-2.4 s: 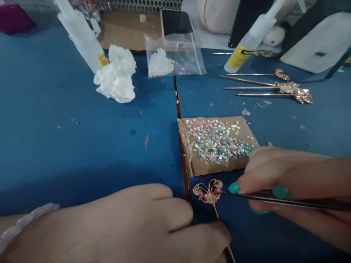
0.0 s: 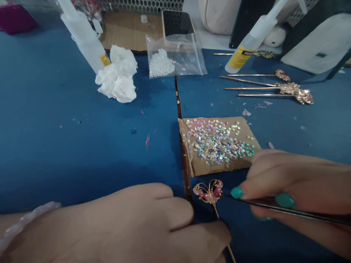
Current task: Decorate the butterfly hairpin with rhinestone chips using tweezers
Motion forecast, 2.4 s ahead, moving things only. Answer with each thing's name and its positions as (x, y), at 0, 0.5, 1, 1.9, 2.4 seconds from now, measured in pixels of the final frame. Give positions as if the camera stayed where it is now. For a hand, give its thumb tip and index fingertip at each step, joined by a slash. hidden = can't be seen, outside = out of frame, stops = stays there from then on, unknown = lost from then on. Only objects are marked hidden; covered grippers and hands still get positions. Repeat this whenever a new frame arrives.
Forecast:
metal tweezers: hidden hidden (304, 197) (311, 200) hidden

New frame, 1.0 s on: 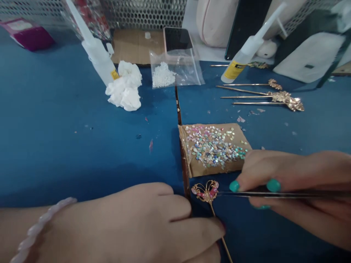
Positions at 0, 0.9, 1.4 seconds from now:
metal tweezers: (285, 194) (287, 195) (287, 211)
right hand: (248, 196)/(261, 190) (270, 198)/(275, 211) (280, 197)/(263, 200)

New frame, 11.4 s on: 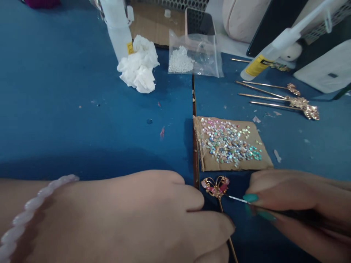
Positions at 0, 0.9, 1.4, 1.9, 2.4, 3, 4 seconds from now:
metal tweezers: hidden hidden outside (337, 150) (328, 143) (326, 131) (305, 118)
left hand: outside/(217, 246) outside/(223, 254) (219, 172)/(234, 136) (195, 153)/(195, 129) (191, 155)/(208, 123) outside/(229, 248) (202, 261)/(218, 232)

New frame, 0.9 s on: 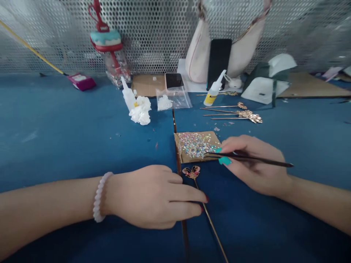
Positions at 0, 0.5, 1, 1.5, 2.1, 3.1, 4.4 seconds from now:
metal tweezers: (250, 159) (245, 134) (237, 138) (236, 136) (236, 130) (231, 125) (231, 129)
left hand: (185, 213)/(198, 209) (185, 158)/(187, 139) (177, 154)/(176, 141) (174, 155)/(179, 136) (180, 209)/(199, 202) (181, 205)/(195, 198) (181, 205)/(192, 200)
right hand: (221, 155)/(221, 155) (226, 135)/(227, 129) (221, 139)/(223, 134) (217, 138)/(217, 135) (217, 137)/(224, 133) (216, 133)/(221, 129) (216, 133)/(216, 134)

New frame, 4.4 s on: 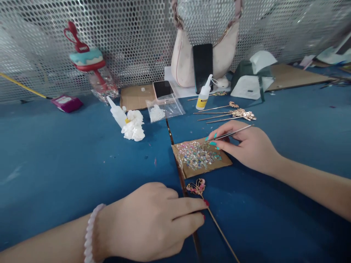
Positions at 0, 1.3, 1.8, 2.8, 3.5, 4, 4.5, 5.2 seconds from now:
metal tweezers: (229, 134) (212, 139) (209, 145) (211, 150) (222, 136) (222, 133) (220, 130) (220, 130)
right hand: (213, 140)/(214, 141) (200, 142)/(200, 142) (197, 148)/(196, 148) (198, 151)/(197, 151) (211, 140)/(209, 141) (212, 138)/(210, 137) stops

